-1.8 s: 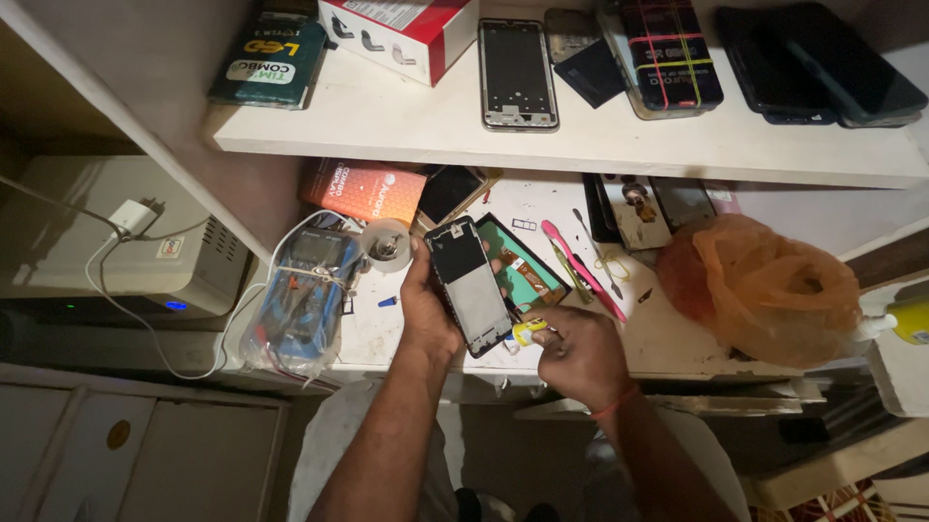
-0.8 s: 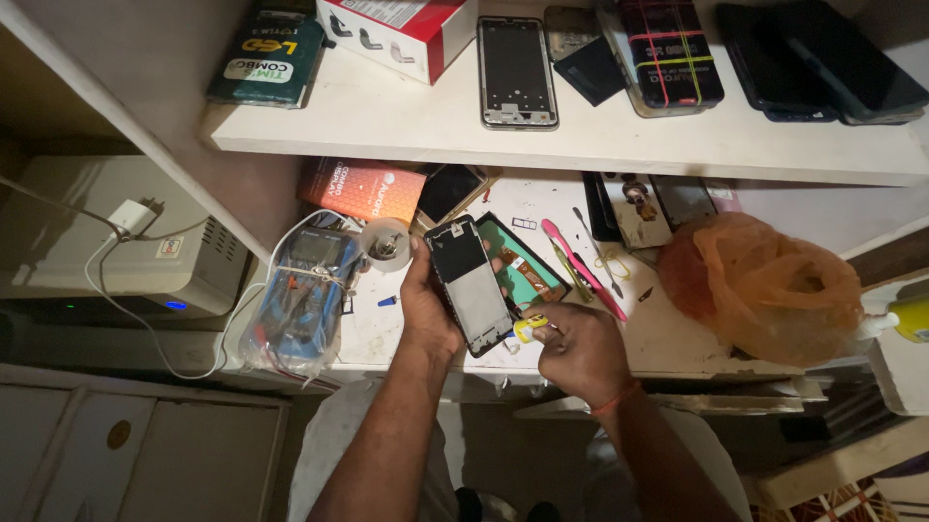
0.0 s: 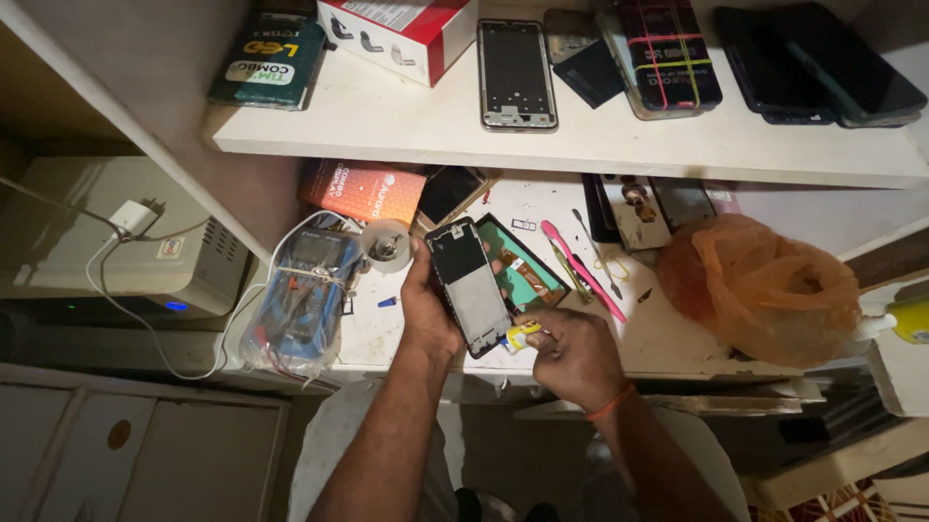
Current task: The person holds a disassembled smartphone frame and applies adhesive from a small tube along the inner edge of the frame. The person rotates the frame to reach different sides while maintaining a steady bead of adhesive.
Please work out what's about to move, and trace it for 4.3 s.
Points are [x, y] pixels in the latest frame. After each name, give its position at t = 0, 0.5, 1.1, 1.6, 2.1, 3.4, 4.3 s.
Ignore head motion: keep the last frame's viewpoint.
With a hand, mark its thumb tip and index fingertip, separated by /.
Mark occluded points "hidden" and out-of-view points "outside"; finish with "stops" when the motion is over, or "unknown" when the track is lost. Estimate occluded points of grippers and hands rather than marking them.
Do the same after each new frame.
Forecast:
yellow adhesive tube: [521, 335] [519, 335] [516, 338] [515, 339] [513, 340] [508, 343] [505, 345]
right hand: [539, 340]/[519, 318] [531, 342]/[514, 322] [526, 346]/[512, 326] [521, 349]/[510, 328] [522, 349]/[507, 329] [519, 354]/[502, 335] [518, 351]/[498, 335]

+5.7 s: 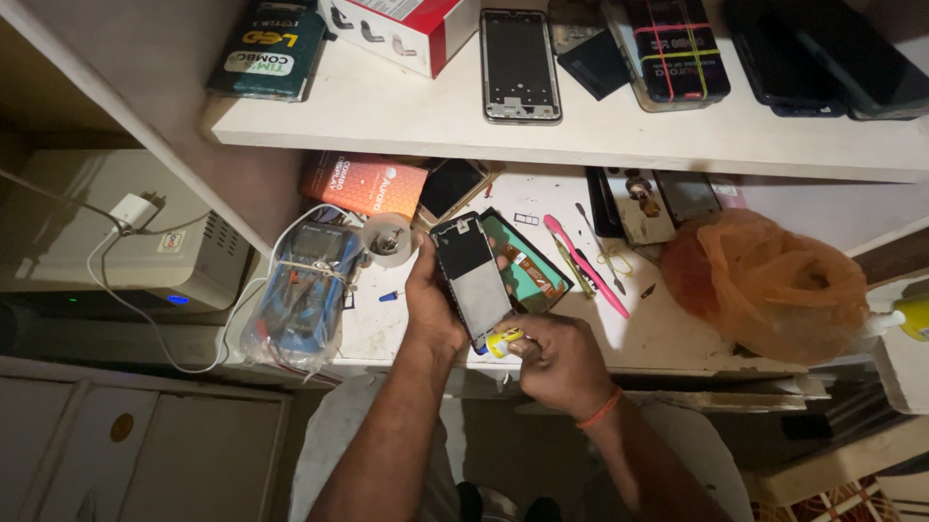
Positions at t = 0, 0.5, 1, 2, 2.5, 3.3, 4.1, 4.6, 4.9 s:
disassembled smartphone frame: [472, 281] [474, 281] [473, 281] [472, 280] [475, 284] [503, 302] [494, 310] stops
yellow adhesive tube: [502, 341] [503, 342] [506, 342] [515, 339] [562, 282] [530, 252] [507, 274] stops
left hand: [416, 234]/[473, 231] [417, 233]/[473, 232] [415, 233]/[473, 231] [414, 233]/[471, 231] [416, 235]/[475, 231] [454, 247]/[506, 244] [460, 259]/[497, 252] stops
right hand: [515, 347]/[495, 333] [516, 346]/[496, 336] [528, 350]/[501, 330] [530, 355]/[507, 327] [573, 292]/[562, 262] [537, 263]/[537, 240] [508, 288]/[520, 276] stops

